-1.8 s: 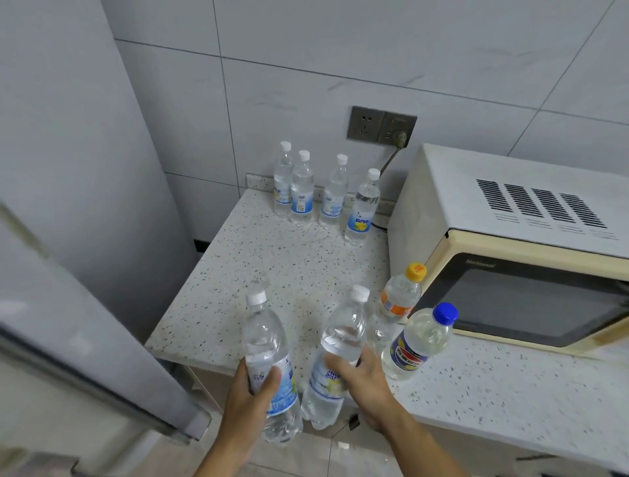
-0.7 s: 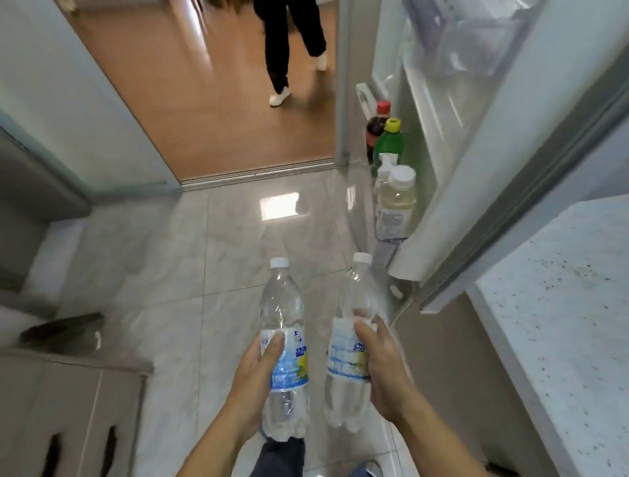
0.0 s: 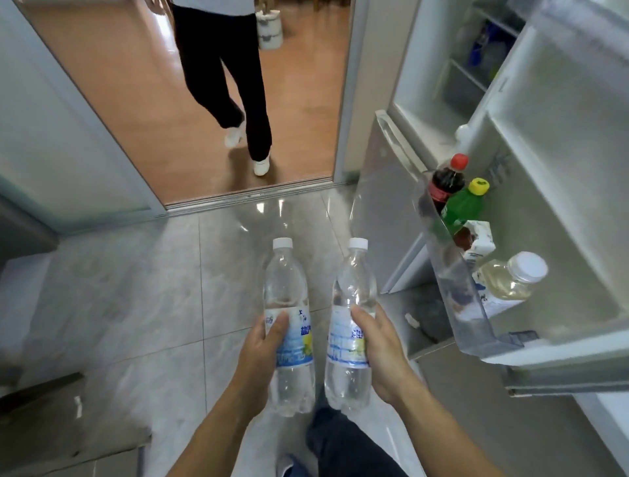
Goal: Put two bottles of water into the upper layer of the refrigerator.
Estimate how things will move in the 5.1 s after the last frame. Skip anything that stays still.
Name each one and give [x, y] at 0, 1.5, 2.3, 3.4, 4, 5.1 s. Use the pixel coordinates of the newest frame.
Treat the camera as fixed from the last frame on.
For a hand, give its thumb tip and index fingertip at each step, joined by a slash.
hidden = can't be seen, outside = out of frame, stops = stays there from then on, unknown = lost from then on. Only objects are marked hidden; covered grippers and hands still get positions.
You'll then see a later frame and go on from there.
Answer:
clear water bottle with white cap and pale blue label: [288, 329] [372, 64] outside outside outside outside
clear water bottle with white cap and pale lemon label: [351, 327] [396, 91] outside outside outside outside
left hand: [288, 317]/[293, 314] [375, 90]/[381, 100] outside outside outside [479, 12]/[487, 4]
right hand: [349, 309]/[346, 299] [402, 114]/[410, 112] outside outside outside [486, 30]/[496, 31]

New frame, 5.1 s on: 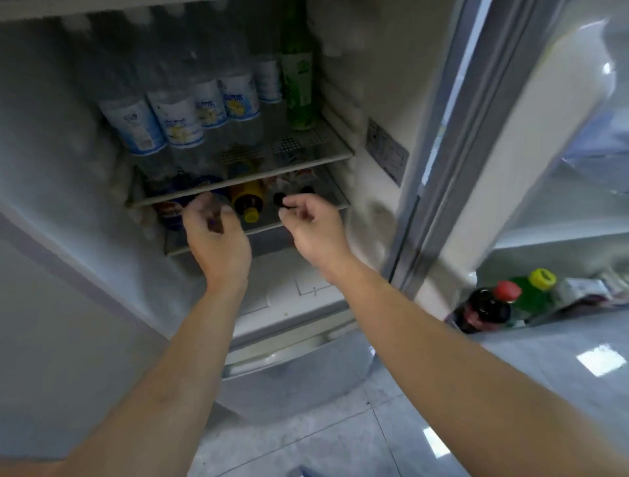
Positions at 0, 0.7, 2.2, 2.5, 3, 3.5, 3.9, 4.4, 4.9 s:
left hand: [226, 207]/[212, 194] [463, 364]/[465, 349] [582, 387]/[573, 381] [594, 349]/[580, 346] [605, 311]/[588, 309] outside/[619, 247] [600, 166]/[591, 161] [553, 90]/[532, 84] [509, 89]/[502, 73]
right hand: [281, 210]/[281, 201] [616, 437]/[614, 428] outside outside outside outside [624, 152]/[623, 147] [567, 74]/[559, 64] [533, 88]/[527, 82]

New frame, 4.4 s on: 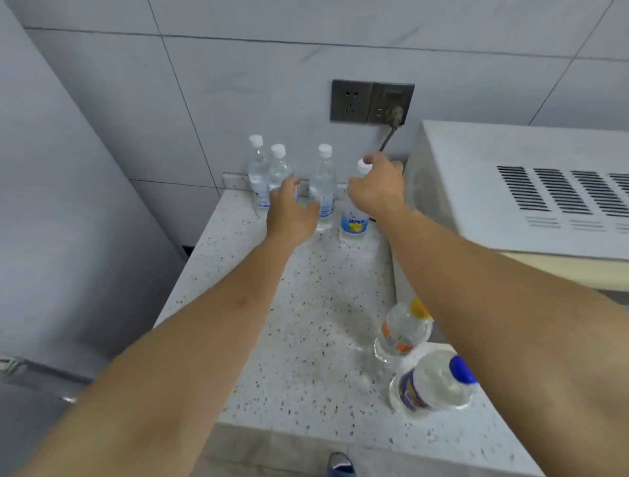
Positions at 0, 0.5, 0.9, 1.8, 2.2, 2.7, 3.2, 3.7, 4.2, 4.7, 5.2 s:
clear water bottle with white cap and white-blue label: [322, 187] [322, 197] [319, 205] [270, 319] [258, 330] outside outside outside outside outside outside
clear water bottle with white cap and bright blue lemon label: [356, 208] [356, 212] [354, 216] [328, 312] [329, 320] [285, 467] outside outside outside outside outside
left hand: [315, 196]/[298, 176] [331, 169]/[332, 144] [322, 190]/[322, 180] [289, 333]/[259, 297] [284, 364]/[256, 337] outside outside unknown
right hand: [357, 179]/[366, 159] [352, 180]/[361, 167] [351, 194]/[356, 177] [298, 316]/[333, 287] [304, 345]/[330, 317] outside outside outside outside outside outside

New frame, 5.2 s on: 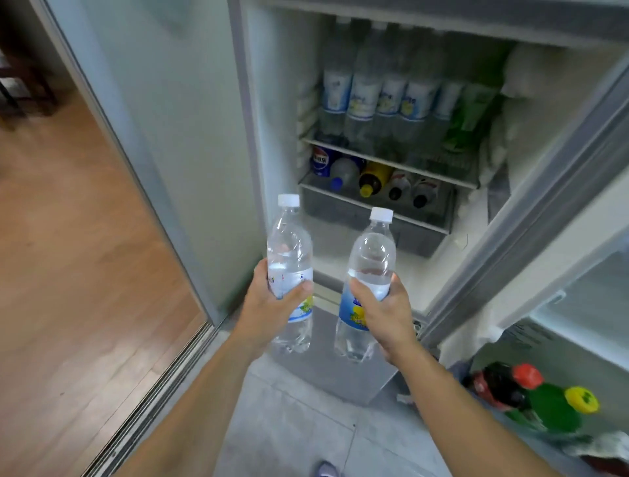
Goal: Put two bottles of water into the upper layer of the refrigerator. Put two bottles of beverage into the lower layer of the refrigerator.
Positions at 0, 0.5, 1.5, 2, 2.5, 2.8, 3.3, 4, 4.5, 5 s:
clear water bottle with white cap and white-blue label: [290, 273] [342, 130] [406, 104] [405, 101] [405, 98] [401, 98] [401, 96] hidden hidden hidden
clear water bottle with white cap and bright blue lemon label: [366, 285] [432, 136] [452, 114] [445, 110] [443, 107] [442, 106] [439, 93] hidden hidden hidden
left hand: [310, 284]/[292, 261] [357, 153]/[339, 132] [417, 108]/[404, 87] [414, 124]/[394, 93] [404, 123]/[393, 87] [408, 129]/[422, 116] [392, 142]/[396, 139] [437, 298]/[443, 287] [385, 463]/[396, 447] outside
right hand: [351, 281]/[360, 270] [408, 140]/[431, 140] [446, 97]/[481, 92] [427, 124]/[460, 118] [430, 133]/[455, 126] [435, 136]/[446, 127] [442, 159]/[440, 152] [462, 388]/[465, 380] outside outside

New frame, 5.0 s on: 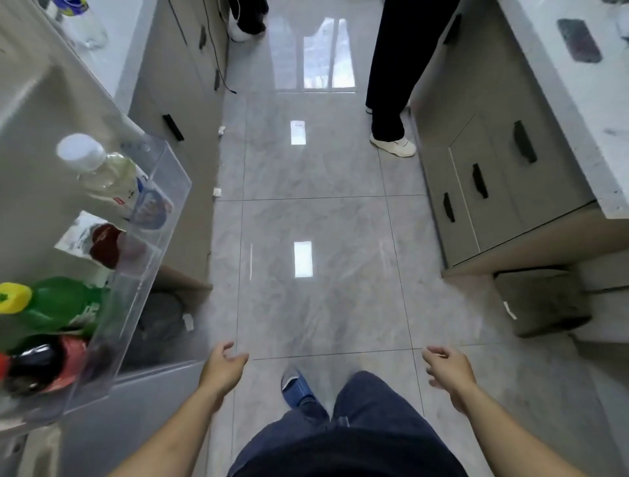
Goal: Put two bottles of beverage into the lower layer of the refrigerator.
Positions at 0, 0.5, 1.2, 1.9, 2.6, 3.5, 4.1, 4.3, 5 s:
bottle with yellow cap and orange label: hidden [15, 8] [15, 8] [15, 8] [10, 13] [101, 70] [256, 138] [294, 164] [350, 282]
Pepsi bottle with blue cap: [77, 15] [77, 15] [77, 15] [77, 15] [58, 8] [111, 36] [189, 122] [218, 147] [260, 262]
left hand: [245, 355]/[234, 345] [271, 245]/[264, 243] [249, 221]/[249, 228] [176, 111]/[173, 111] outside outside/[58, 33] [231, 104]/[238, 123] [278, 136]/[283, 149] [340, 245]/[353, 280]
right hand: [426, 355]/[426, 354] [426, 299]/[426, 299] [346, 126]/[346, 128] [262, 78]/[265, 80] outside [102, 6]/[90, 1] [201, 75]/[179, 89] [236, 100]/[214, 113] [302, 228]/[275, 242]

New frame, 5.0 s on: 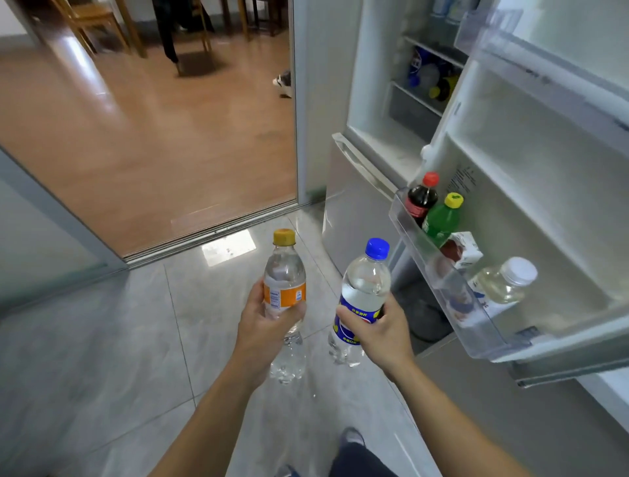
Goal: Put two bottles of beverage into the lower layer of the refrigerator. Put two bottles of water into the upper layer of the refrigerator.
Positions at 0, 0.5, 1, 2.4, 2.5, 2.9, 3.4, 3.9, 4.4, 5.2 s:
bottle with yellow cap and orange label: [285, 305] [281, 206] [292, 151] [394, 23] [403, 10] outside outside outside outside hidden
Pepsi bottle with blue cap: [360, 303] [339, 209] [341, 168] [443, 52] [455, 32] outside [466, 3] [468, 12] [463, 16] [463, 16]
left hand: [305, 304]/[286, 275] [296, 210]/[280, 187] [305, 159]/[299, 145] [402, 34]/[404, 21] [412, 20]/[412, 7] outside outside [437, 19]/[438, 10] [418, 34]/[418, 17] [387, 128]/[396, 119]
right hand: [340, 314]/[353, 292] [321, 214]/[336, 202] [325, 168]/[339, 164] [424, 45]/[445, 50] [435, 26]/[456, 27] outside [448, 2]/outside [447, 28]/[465, 27] [446, 33]/[460, 28] [396, 147]/[400, 144]

